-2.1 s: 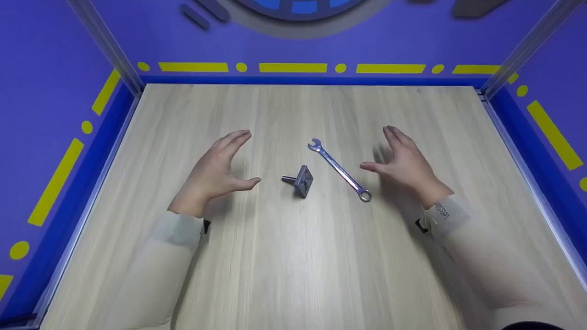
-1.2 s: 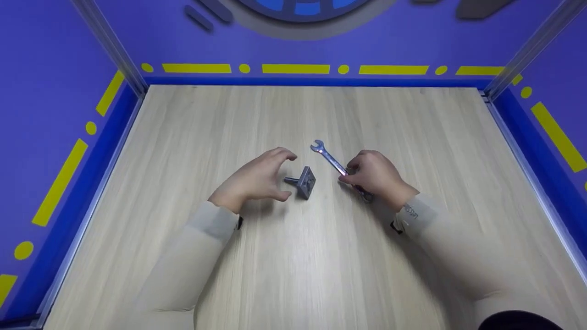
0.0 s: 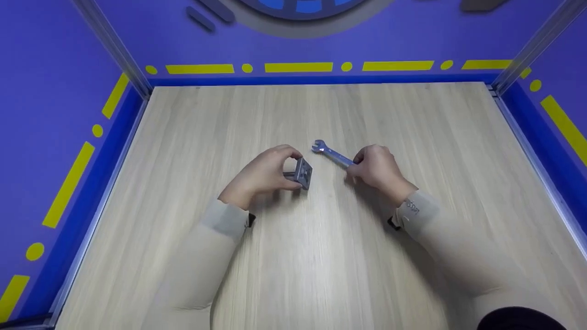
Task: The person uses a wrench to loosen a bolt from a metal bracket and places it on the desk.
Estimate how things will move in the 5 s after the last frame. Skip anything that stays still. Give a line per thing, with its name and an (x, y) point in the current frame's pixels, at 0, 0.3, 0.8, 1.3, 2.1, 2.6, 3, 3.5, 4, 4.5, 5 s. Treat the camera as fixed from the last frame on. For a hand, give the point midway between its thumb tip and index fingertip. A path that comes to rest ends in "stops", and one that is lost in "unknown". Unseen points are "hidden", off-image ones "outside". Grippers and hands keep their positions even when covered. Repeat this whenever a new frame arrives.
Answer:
silver combination wrench: (348, 162) (349, 154) (345, 158) (337, 163) (328, 151) (320, 145) (340, 140) (352, 156) (368, 124) (353, 134) (352, 150)
square metal bracket with holes: (304, 173) (298, 162) (290, 151) (291, 139) (287, 128) (282, 122) (301, 130) (307, 184) (302, 123) (308, 123) (311, 156)
steel hex bolt: (295, 174) (290, 165) (282, 155) (287, 145) (284, 133) (278, 128) (301, 128) (308, 178) (300, 124) (305, 126) (311, 153)
left hand: (305, 176) (299, 165) (291, 155) (291, 145) (286, 133) (281, 128) (300, 134) (310, 177) (301, 127) (307, 130) (312, 156)
right hand: (355, 173) (357, 165) (354, 169) (346, 174) (333, 162) (326, 157) (346, 148) (363, 156) (372, 130) (357, 140) (357, 155)

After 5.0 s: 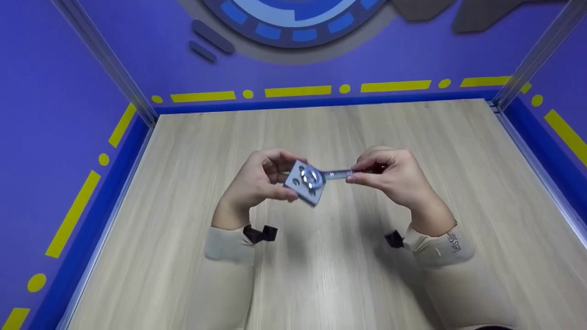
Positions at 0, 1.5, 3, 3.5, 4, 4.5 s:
silver combination wrench: (349, 174) (346, 159) (355, 185) (364, 154) (354, 159) (356, 166)
square metal bracket with holes: (305, 182) (303, 149) (310, 215) (311, 155) (310, 151) (316, 170)
steel hex bolt: (305, 180) (298, 154) (311, 210) (307, 160) (307, 155) (313, 166)
left hand: (307, 182) (302, 154) (314, 211) (309, 161) (309, 158) (317, 169)
right hand: (354, 179) (351, 166) (364, 189) (366, 160) (357, 166) (361, 174)

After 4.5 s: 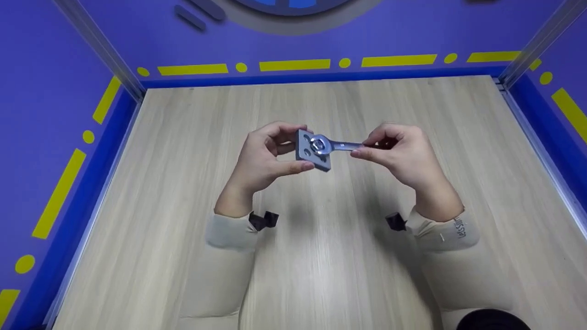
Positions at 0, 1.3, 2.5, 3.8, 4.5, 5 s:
silver combination wrench: (356, 147) (362, 132) (353, 155) (437, 87) (459, 108) (453, 117)
square metal bracket with holes: (314, 150) (306, 125) (313, 163) (283, 146) (278, 147) (269, 143)
steel hex bolt: (311, 147) (302, 130) (313, 159) (281, 145) (275, 149) (266, 144)
left hand: (314, 149) (303, 131) (313, 161) (283, 146) (277, 146) (268, 143)
right hand: (361, 155) (364, 140) (361, 161) (440, 94) (463, 116) (458, 126)

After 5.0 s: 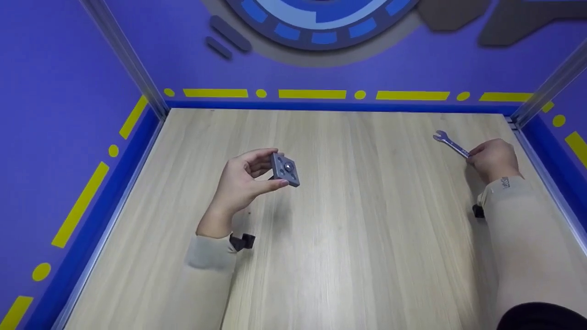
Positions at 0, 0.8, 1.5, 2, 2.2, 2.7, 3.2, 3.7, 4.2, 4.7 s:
square metal bracket with holes: (285, 170) (293, 167) (311, 164) (324, 176) stops
steel hex bolt: (283, 171) (289, 170) (305, 166) (314, 181) stops
left hand: (285, 170) (293, 166) (311, 163) (327, 176) stops
right hand: (471, 162) (420, 135) (342, 160) (333, 179) (331, 182) (332, 183) (333, 184) (333, 184) (335, 185) (334, 189)

